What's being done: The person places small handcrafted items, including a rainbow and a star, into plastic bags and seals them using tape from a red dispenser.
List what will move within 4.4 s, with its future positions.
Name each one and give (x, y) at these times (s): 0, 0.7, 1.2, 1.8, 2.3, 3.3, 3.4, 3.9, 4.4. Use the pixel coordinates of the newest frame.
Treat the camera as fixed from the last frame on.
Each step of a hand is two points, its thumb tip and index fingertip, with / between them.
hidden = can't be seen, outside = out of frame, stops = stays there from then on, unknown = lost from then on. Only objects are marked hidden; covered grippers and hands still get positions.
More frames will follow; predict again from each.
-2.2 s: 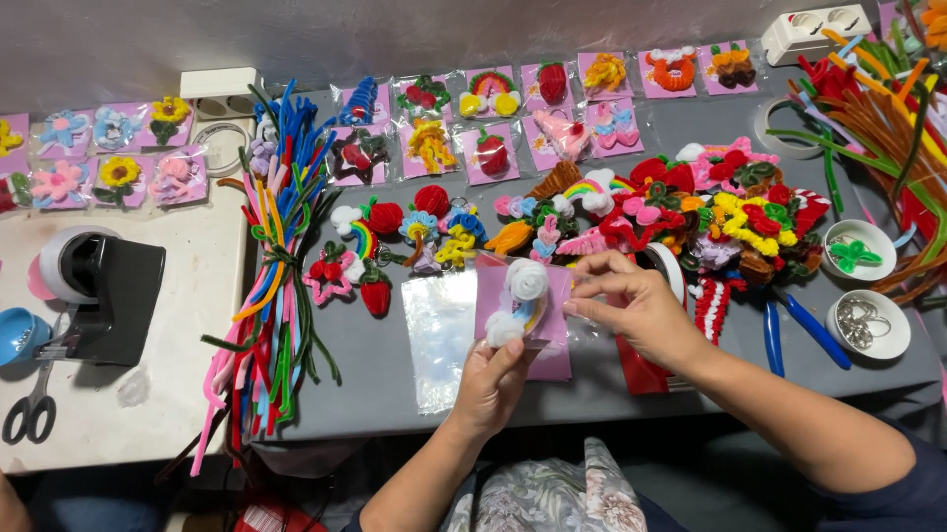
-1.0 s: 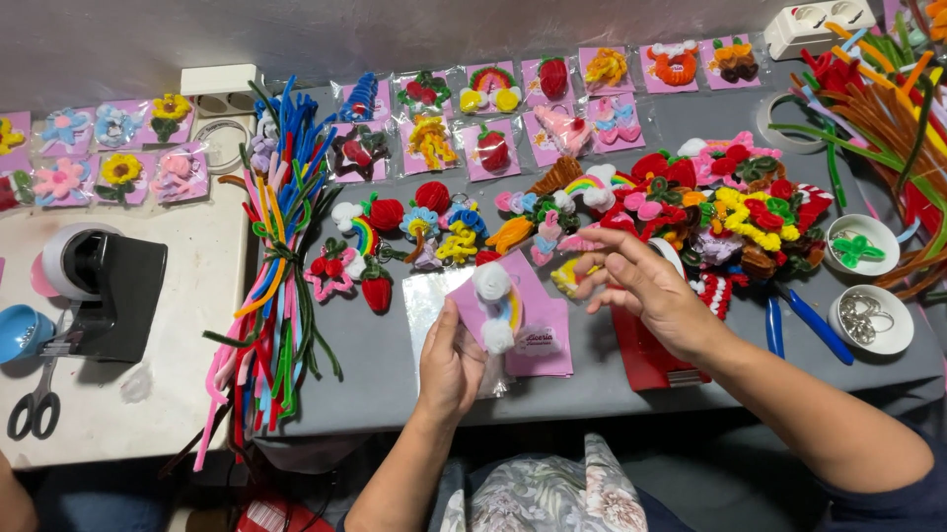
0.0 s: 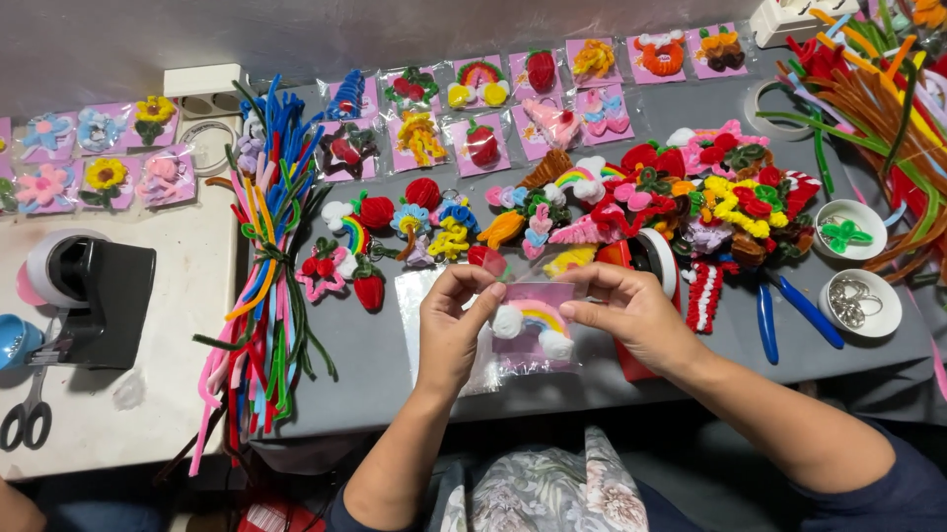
clear plastic bag with rainbow charm and pink card: (533, 321) (548, 318) (549, 306) (546, 305) (534, 295) (533, 312) (529, 313) (515, 306) (510, 301)
left hand: (501, 283)/(492, 280) (522, 310)/(506, 281) (531, 298)/(538, 292) (522, 307)/(520, 284) (508, 285)/(495, 259) (508, 287)/(504, 271) (504, 284)/(503, 273) (507, 268)/(512, 265) (499, 271)/(504, 264)
right hand: (559, 310)/(553, 282) (575, 285)/(571, 270) (582, 280)/(582, 268) (594, 250)/(582, 234) (595, 268)/(574, 249) (569, 321)/(534, 313) (581, 318)/(532, 322) (579, 404)/(520, 330) (576, 372)/(539, 314)

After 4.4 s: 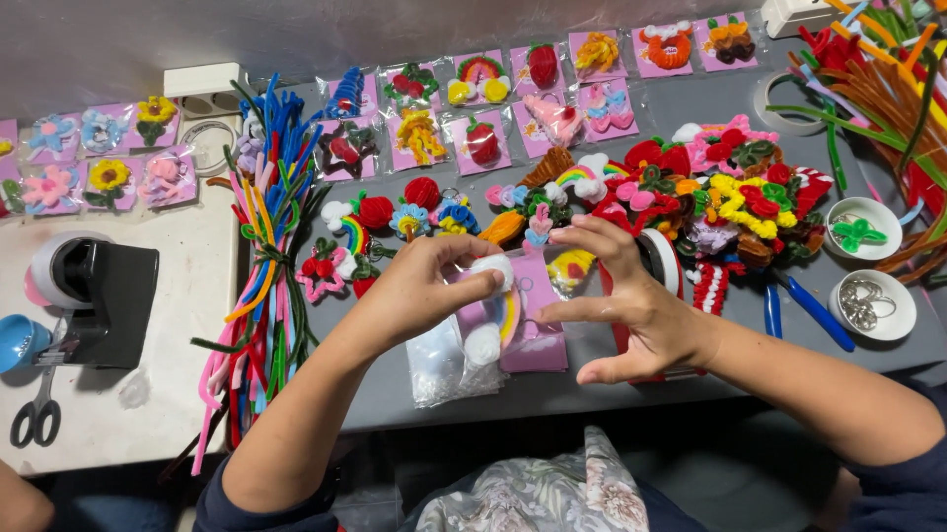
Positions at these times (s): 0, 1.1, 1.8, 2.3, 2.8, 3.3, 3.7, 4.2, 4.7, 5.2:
clear plastic bag with rainbow charm and pink card: (511, 306) (516, 334) (527, 345) (526, 342) (523, 271) (547, 285) (544, 296) (544, 309) (548, 318) (531, 265)
left hand: (499, 276)/(506, 267) (513, 307)/(522, 311) (513, 320)/(530, 316) (521, 326)/(530, 323) (503, 268)/(513, 246) (533, 299)/(538, 265) (527, 308)/(534, 280) (522, 312)/(538, 295) (527, 301)/(539, 283) (509, 295)/(502, 256)
right hand: (577, 380)/(540, 320) (592, 404)/(533, 364) (571, 384)/(539, 329) (572, 349)/(541, 292) (599, 291)/(632, 207) (597, 324)/(612, 307) (585, 338)/(601, 325) (628, 316)/(623, 306) (599, 275)/(570, 291) (594, 241)/(592, 233)

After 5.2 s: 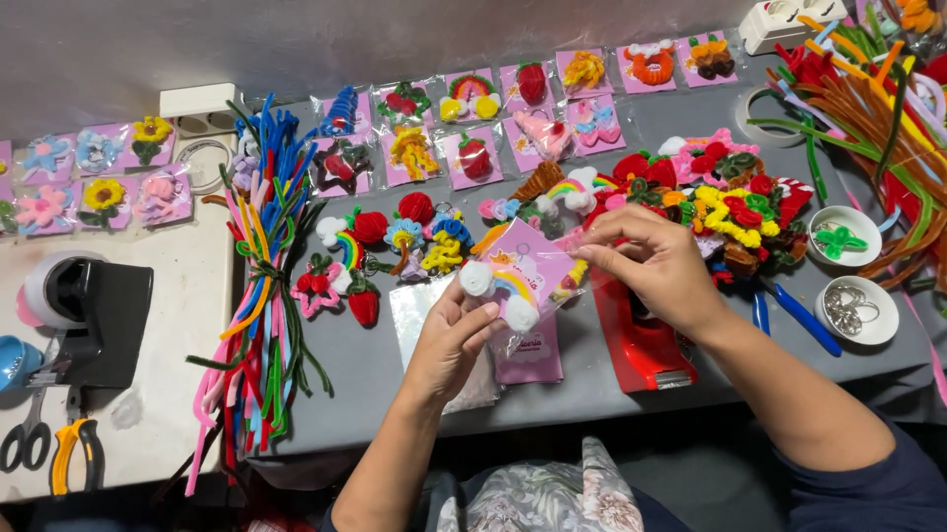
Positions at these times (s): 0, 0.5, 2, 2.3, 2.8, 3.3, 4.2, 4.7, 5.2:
clear plastic bag with rainbow charm and pink card: (519, 276) (523, 292) (513, 310) (512, 319) (520, 338) (519, 331) (542, 371) (547, 356) (552, 345)
left hand: (499, 307)/(491, 268) (497, 317)/(494, 278) (512, 330)/(496, 267) (509, 340)/(501, 286) (508, 330)/(517, 317) (498, 303)/(514, 310) (517, 363)/(539, 329) (534, 357)/(541, 317) (537, 356)/(541, 311)
right hand: (579, 252)/(577, 244) (603, 256)/(571, 267) (554, 336)/(519, 322) (547, 349)/(528, 316) (548, 368)/(532, 330) (555, 340)/(539, 321) (572, 337)/(561, 330) (569, 325)/(578, 316) (569, 321)/(573, 309)

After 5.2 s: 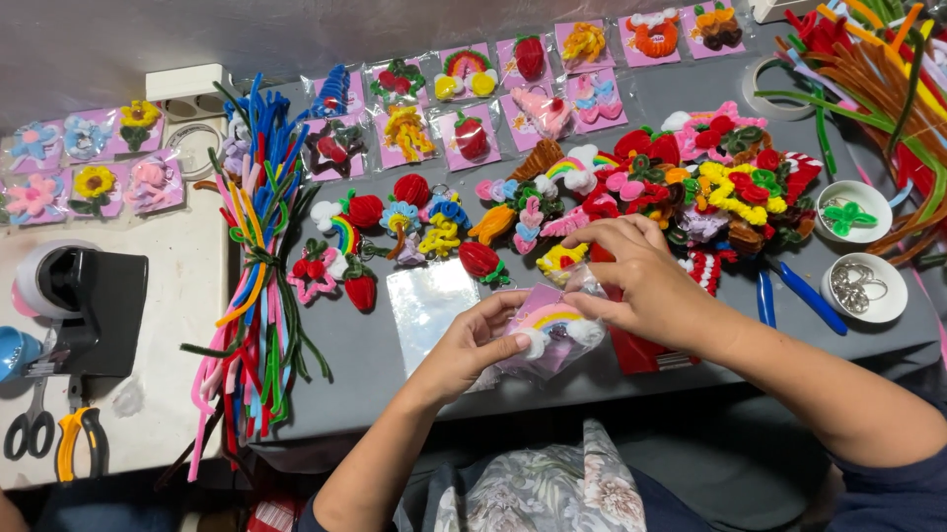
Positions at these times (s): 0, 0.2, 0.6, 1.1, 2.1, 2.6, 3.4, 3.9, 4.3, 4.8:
clear plastic bag with rainbow charm and pink card: (550, 328) (542, 317) (537, 317) (531, 311) (521, 310) (521, 321) (525, 314) (525, 315) (531, 314) (525, 335)
left hand: (536, 340)/(539, 294) (523, 327)/(526, 287) (511, 318)/(512, 286) (492, 286)/(490, 276) (484, 299)/(483, 277) (483, 295)/(482, 277) (479, 286)/(484, 282) (479, 285)/(486, 277) (502, 282)/(511, 275) (514, 310)/(522, 284)
right hand: (568, 304)/(573, 292) (580, 276)/(565, 275) (578, 283)/(576, 279) (580, 278)/(577, 268) (570, 287)/(564, 263) (565, 277)/(551, 277) (570, 270)/(560, 262) (574, 278)/(565, 270) (556, 280)/(547, 273) (560, 297)/(542, 303)

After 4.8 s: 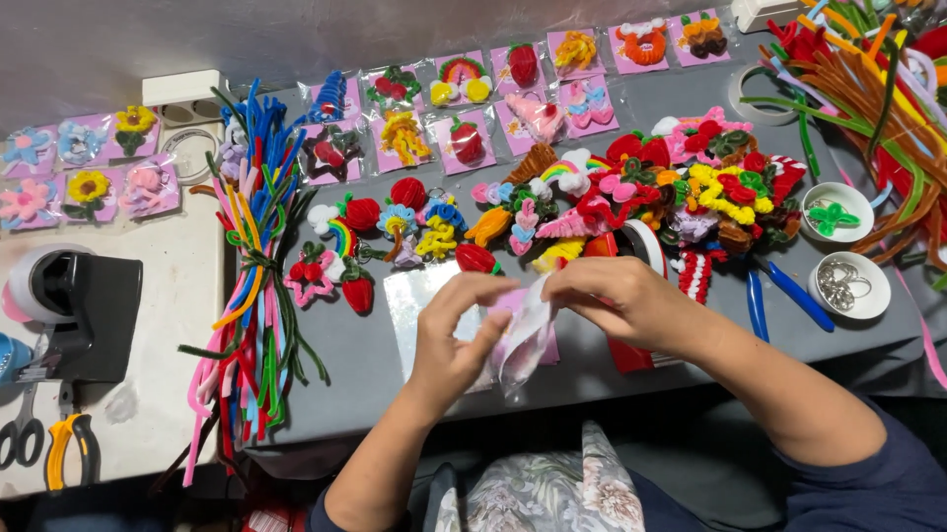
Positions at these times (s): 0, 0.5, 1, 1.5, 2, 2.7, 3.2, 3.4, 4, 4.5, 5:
clear plastic bag with rainbow charm and pink card: (522, 332) (542, 326) (541, 300) (545, 304) (536, 300) (538, 300) (538, 303) (541, 302) (541, 299) stops
small piece of clear tape: hidden hidden hidden hidden hidden (675, 349) (686, 364) (684, 367) (680, 368) (680, 368) (673, 410)
left hand: (511, 307)/(518, 282) (523, 287)/(531, 282) (518, 293)/(515, 261) (516, 293)/(516, 268) (506, 298)/(502, 268) (510, 297)/(509, 275) (508, 299)/(507, 275) (512, 296)/(511, 274) (511, 296)/(510, 274) (515, 297)/(508, 272) (512, 295)/(506, 263)
right hand: (556, 295)/(538, 301) (582, 277)/(550, 271) (587, 284)/(587, 243) (590, 282)/(584, 243) (658, 284)/(654, 260) (680, 347)/(673, 343) (694, 368)/(695, 373) (689, 370)/(691, 374) (687, 370)/(686, 377) (685, 369)/(684, 378) (671, 417)/(674, 422)

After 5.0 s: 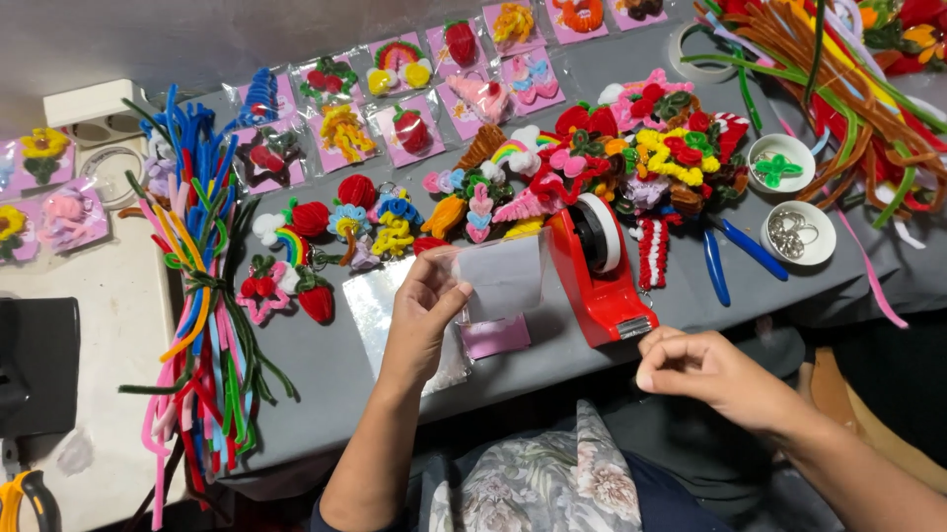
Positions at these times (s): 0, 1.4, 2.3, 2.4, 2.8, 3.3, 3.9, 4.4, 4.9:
clear plastic bag with rainbow charm and pink card: (499, 278) (497, 249) (492, 232) (493, 233) (496, 240) (482, 246) (488, 246) (488, 270) (492, 272)
small piece of clear tape: (641, 378) (500, 250) hidden hidden hidden hidden hidden hidden hidden
left hand: (469, 285)/(459, 253) (480, 280)/(457, 245) (450, 259)/(412, 218) (467, 271)/(440, 226) (446, 253)/(465, 225) (434, 250)/(457, 222) (447, 244)/(474, 221) (444, 251)/(483, 243) (455, 249)/(490, 246)
right hand: (640, 385)/(643, 390) (502, 258)/(513, 253) (523, 251)/(533, 247) (518, 261)/(524, 264) (491, 321)/(485, 306) (527, 242)/(514, 202) (488, 300)/(489, 205) (477, 330)/(470, 232) (485, 330)/(476, 230)

